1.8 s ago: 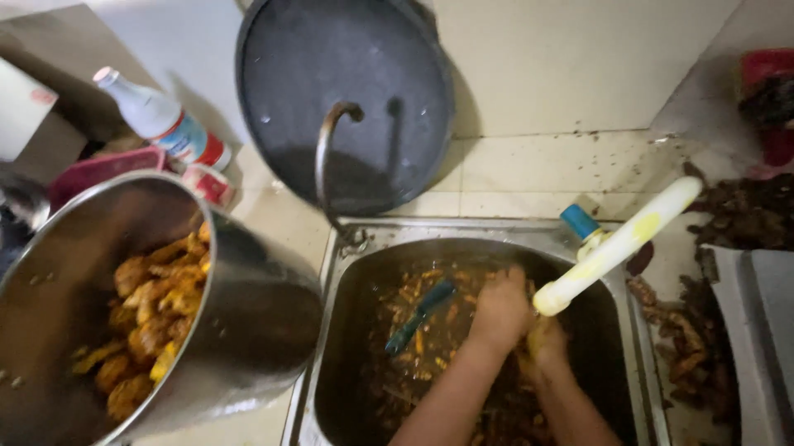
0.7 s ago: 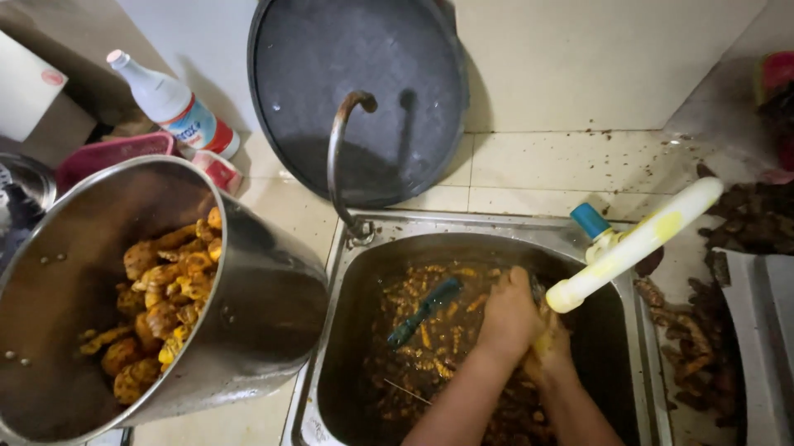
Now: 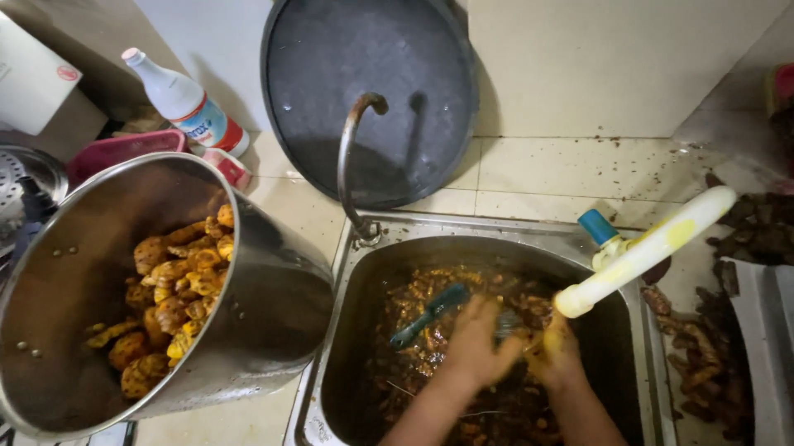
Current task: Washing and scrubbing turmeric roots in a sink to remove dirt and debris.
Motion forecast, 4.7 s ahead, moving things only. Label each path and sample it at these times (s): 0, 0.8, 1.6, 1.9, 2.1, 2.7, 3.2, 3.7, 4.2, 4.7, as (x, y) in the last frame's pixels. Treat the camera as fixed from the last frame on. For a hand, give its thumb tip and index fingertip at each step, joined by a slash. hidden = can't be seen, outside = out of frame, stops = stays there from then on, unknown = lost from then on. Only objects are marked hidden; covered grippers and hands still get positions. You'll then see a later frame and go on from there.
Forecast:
steel wool scrubber: (506, 325) (537, 317) (530, 315) (475, 289) (488, 309) (522, 298) (484, 329) hidden hidden hidden
knobby turmeric root: (536, 343) hidden hidden (522, 314) (526, 318) (528, 318) (530, 319) (531, 327) (528, 322) (525, 322)
left hand: (521, 339)/(497, 300) (543, 326)/(528, 308) (541, 328)/(522, 305) (481, 294)/(462, 272) (498, 315)/(496, 306) (537, 300)/(516, 282) (491, 343)/(482, 321) (528, 315)/(508, 302) (448, 350)/(459, 324) (520, 320)/(504, 310)
right hand: (536, 320)/(539, 298) (555, 311)/(537, 313) (536, 308)/(520, 299) (552, 298)/(526, 298) (537, 300)/(520, 284) (547, 296)/(536, 299) (553, 292)/(535, 316) (526, 315)/(514, 333) (538, 301)/(524, 300) (518, 327)/(519, 325)

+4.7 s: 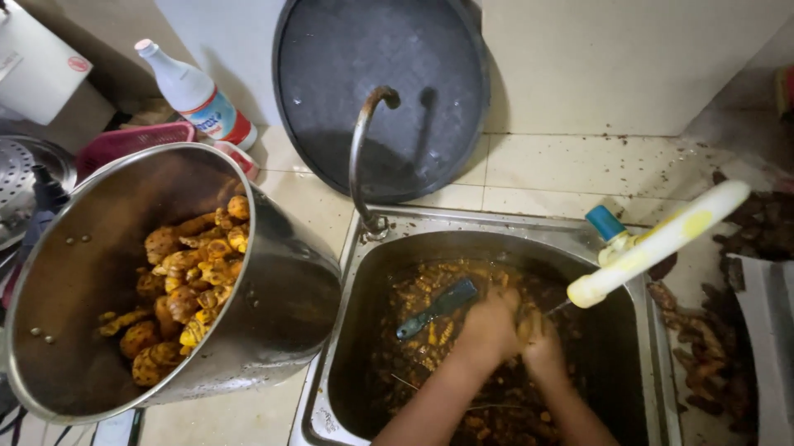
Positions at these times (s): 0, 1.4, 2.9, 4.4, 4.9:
steel wool scrubber: hidden (526, 289) (503, 325) hidden (481, 296)
left hand: (529, 317)/(513, 307) (537, 300)/(518, 286) (511, 329)/(508, 317) (532, 320)/(517, 301) (496, 295)/(467, 273)
right hand: (525, 326)/(526, 323) (541, 312)/(530, 304) (561, 291)/(538, 309) (527, 318)/(520, 319) (537, 302)/(518, 298)

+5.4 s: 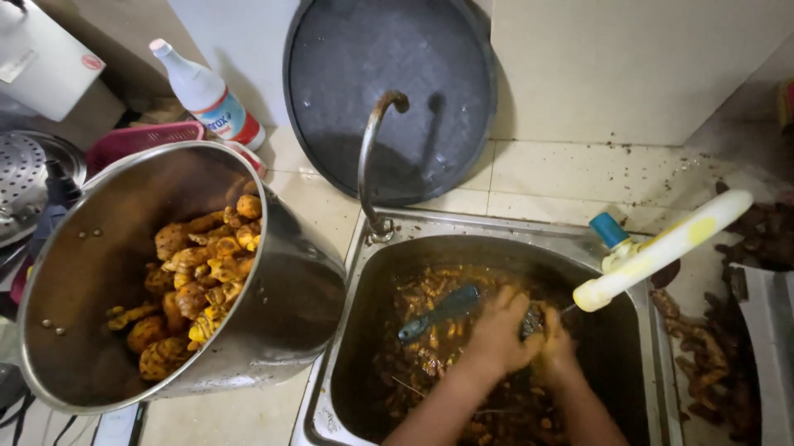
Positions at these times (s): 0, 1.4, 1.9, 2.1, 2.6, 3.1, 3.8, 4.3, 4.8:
steel wool scrubber: (532, 322) (486, 329) hidden hidden hidden hidden (482, 309) (536, 314) (522, 274)
left hand: (543, 340)/(531, 298) (487, 351)/(478, 320) (542, 320)/(524, 312) (537, 296)/(519, 299) (468, 365)/(481, 345) (533, 319)/(515, 302) (494, 324)/(469, 292) (547, 322)/(527, 304) (531, 284)/(513, 277)
right hand: (535, 323)/(540, 301) (548, 295)/(528, 314) (535, 315)/(517, 314) (521, 334)/(532, 307) (552, 297)/(525, 308) (533, 297)/(507, 298) (551, 297)/(545, 318) (544, 312)/(527, 316) (534, 315)/(531, 329)

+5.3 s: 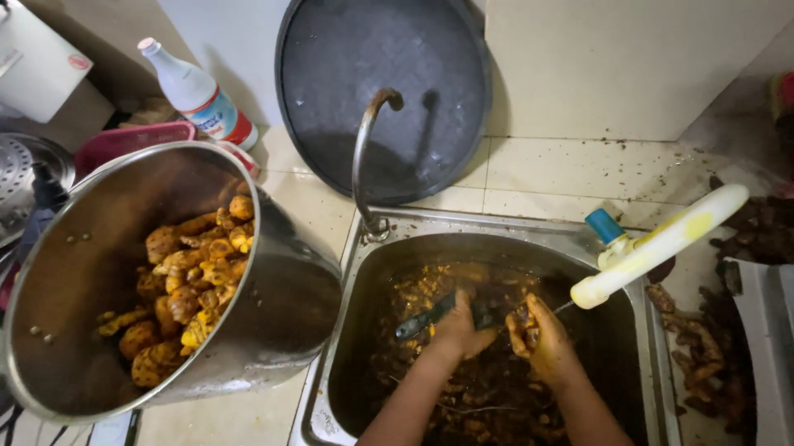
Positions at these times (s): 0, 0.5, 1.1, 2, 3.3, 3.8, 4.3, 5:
steel wool scrubber: (483, 315) (553, 306) (545, 307) (521, 263) (521, 289) (542, 302) (547, 289) (554, 271)
knobby turmeric root: (527, 323) hidden hidden (535, 319) (532, 317) (536, 314) (539, 312) (555, 324)
left hand: (494, 334)/(459, 288) (563, 314)/(540, 295) (557, 306)/(534, 294) (545, 273)/(516, 265) (530, 307)/(511, 286) (554, 314)/(531, 290) (473, 358)/(477, 332) (563, 287)/(540, 273)
right hand: (531, 297)/(520, 315) (551, 302)/(542, 319) (525, 320)/(536, 297) (556, 308)/(536, 311) (533, 309)/(522, 315) (552, 316)/(544, 317) (558, 295)/(540, 300) (561, 300)/(554, 297)

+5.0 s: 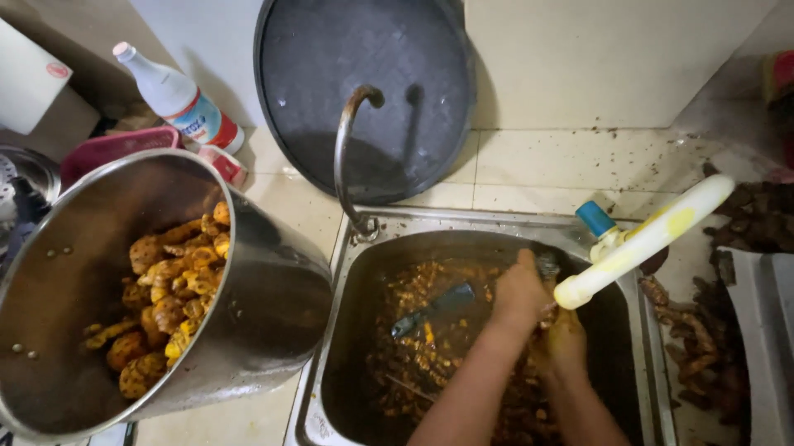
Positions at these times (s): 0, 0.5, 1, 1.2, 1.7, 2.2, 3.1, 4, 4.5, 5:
steel wool scrubber: (546, 265) (521, 262) (542, 299) (519, 259) (519, 281) (519, 305) (526, 277) (506, 260) (477, 324) (524, 274)
knobby turmeric root: (548, 318) (537, 314) (543, 325) (529, 315) (518, 311) (525, 312) (537, 314) (519, 312) (527, 307) (534, 323)
left hand: (555, 282)/(531, 268) (515, 282)/(506, 256) (546, 320)/(529, 295) (521, 284)/(503, 260) (457, 343)/(459, 307) (526, 316)/(509, 294) (535, 287)/(519, 276) (506, 271)/(495, 258) (489, 329)/(479, 317) (535, 303)/(508, 267)
right hand: (555, 294)/(547, 291) (552, 298)/(547, 296) (530, 301)/(521, 299) (528, 308)/(526, 301) (538, 286)/(515, 291) (536, 299)/(524, 291) (546, 295)/(529, 282) (524, 304)/(528, 299) (541, 291)/(531, 292) (542, 304)/(523, 299)

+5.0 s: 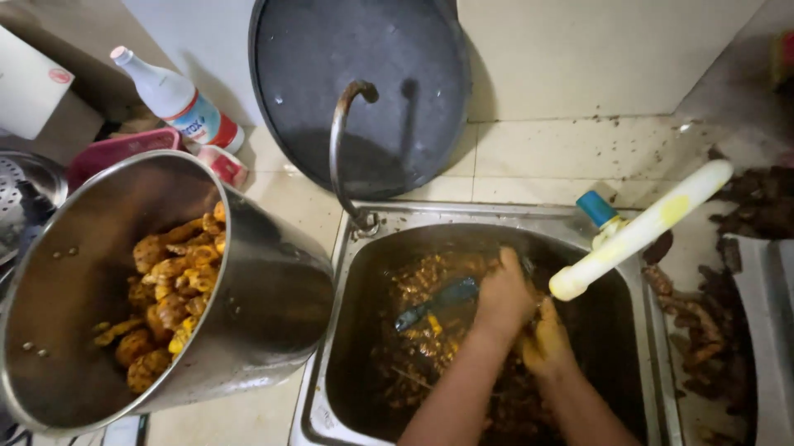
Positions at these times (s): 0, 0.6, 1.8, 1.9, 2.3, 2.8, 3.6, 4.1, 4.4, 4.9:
steel wool scrubber: (526, 266) (537, 255) (508, 257) (476, 259) (473, 302) (544, 280) (491, 298) (500, 262) (545, 317) (520, 270)
knobby turmeric root: (537, 315) (533, 314) (517, 305) (521, 297) (527, 301) (530, 301) (534, 301) (532, 317) stops
left hand: (537, 296)/(510, 260) (524, 272)/(520, 244) (519, 267)/(498, 260) (494, 272)/(469, 257) (487, 319)/(474, 300) (549, 305)/(527, 277) (500, 314)/(478, 283) (506, 275)/(486, 261) (553, 327)/(534, 307) (526, 275)/(511, 279)
right hand: (545, 296)/(527, 291) (533, 296)/(530, 295) (521, 286)/(507, 275) (540, 279)/(518, 271) (536, 278)/(527, 288) (531, 285)/(515, 272) (548, 279)/(539, 293) (555, 288)/(537, 300) (550, 287)/(531, 300) (513, 320)/(527, 296)

